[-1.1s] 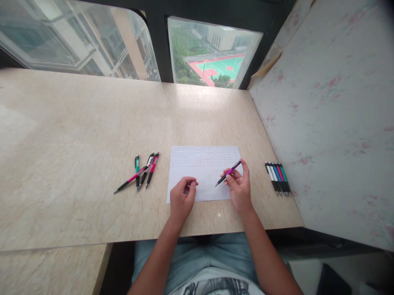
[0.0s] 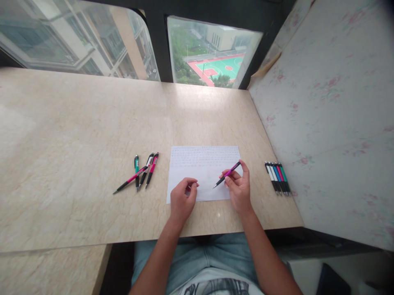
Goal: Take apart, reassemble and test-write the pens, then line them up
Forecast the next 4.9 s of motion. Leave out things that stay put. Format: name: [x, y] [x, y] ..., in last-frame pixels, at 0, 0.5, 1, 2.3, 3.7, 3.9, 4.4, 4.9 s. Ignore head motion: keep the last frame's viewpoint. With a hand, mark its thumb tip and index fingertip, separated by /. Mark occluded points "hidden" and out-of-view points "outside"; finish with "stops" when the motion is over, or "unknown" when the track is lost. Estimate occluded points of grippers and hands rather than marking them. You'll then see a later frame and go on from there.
purple pen with black grip: [227, 174] [233, 172] [248, 180] [241, 167] [252, 169] [245, 172] [246, 172] [243, 176]
right hand: [227, 177]/[240, 161] [232, 174]/[233, 168] [242, 171]/[244, 181] [231, 161]/[232, 168] [240, 163]/[240, 161] [234, 172]/[239, 162] [243, 173]/[247, 170] [239, 178]/[256, 165]

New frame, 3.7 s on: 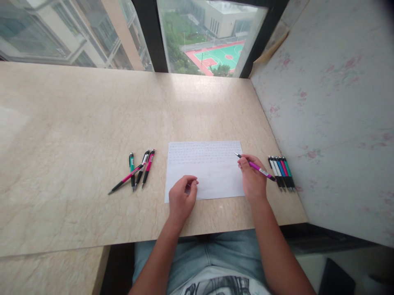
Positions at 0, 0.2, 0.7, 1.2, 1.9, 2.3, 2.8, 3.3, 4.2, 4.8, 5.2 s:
purple pen with black grip: [254, 166] [246, 169] [247, 169] [243, 174] [265, 170] [269, 168] [269, 167] [267, 167] [270, 172] stops
pink pen with black grip: [148, 167] [148, 167] [148, 167] [148, 167] [148, 167] [148, 167] [148, 167] [148, 167] [147, 169] [164, 175] [192, 179]
left hand: [194, 183]/[196, 182] [194, 182]/[196, 182] [195, 182]/[196, 180] [195, 182]/[196, 180] [195, 182]/[196, 180] [195, 182]/[196, 180] [195, 182]/[196, 181] [195, 182]/[196, 181] [146, 181]/[143, 176] [172, 181]/[173, 174] [202, 182]/[200, 177]
right hand: [240, 159]/[241, 157] [235, 169]/[240, 158] [244, 170]/[248, 166] [240, 175]/[258, 161] [267, 173]/[266, 172] [270, 173]/[271, 172] [272, 172]/[272, 173] [269, 172]/[270, 170] [219, 180]/[217, 182] [224, 180]/[221, 183] [221, 182]/[215, 186]

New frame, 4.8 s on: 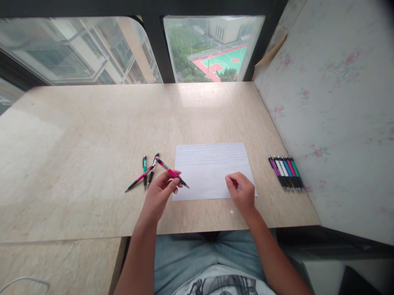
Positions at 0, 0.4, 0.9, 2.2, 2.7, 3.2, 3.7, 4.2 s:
pink pen with black grip: [172, 174] [198, 177] [195, 178] [197, 178] [196, 178] [191, 176] stops
small silver pen tip cone: hidden hidden hidden hidden hidden [218, 172] [212, 167] [204, 165]
left hand: [180, 179]/[181, 173] [206, 180]/[205, 176] [204, 180]/[203, 178] [204, 179]/[206, 178] [203, 179]/[205, 177] [198, 176]/[199, 175] stops
right hand: [229, 179]/[226, 182] [224, 181]/[220, 184] [217, 175]/[216, 187] [219, 176]/[218, 183] [218, 178]/[216, 177] [219, 172]/[217, 174] [214, 168]/[208, 167] [210, 168]/[204, 162]

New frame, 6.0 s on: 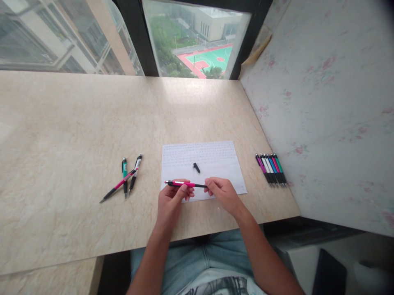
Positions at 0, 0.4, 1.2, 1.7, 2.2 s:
right hand: [206, 179]/[205, 193] [201, 184]/[202, 193] [199, 184]/[198, 191] [200, 184]/[198, 188] [201, 184]/[199, 185]

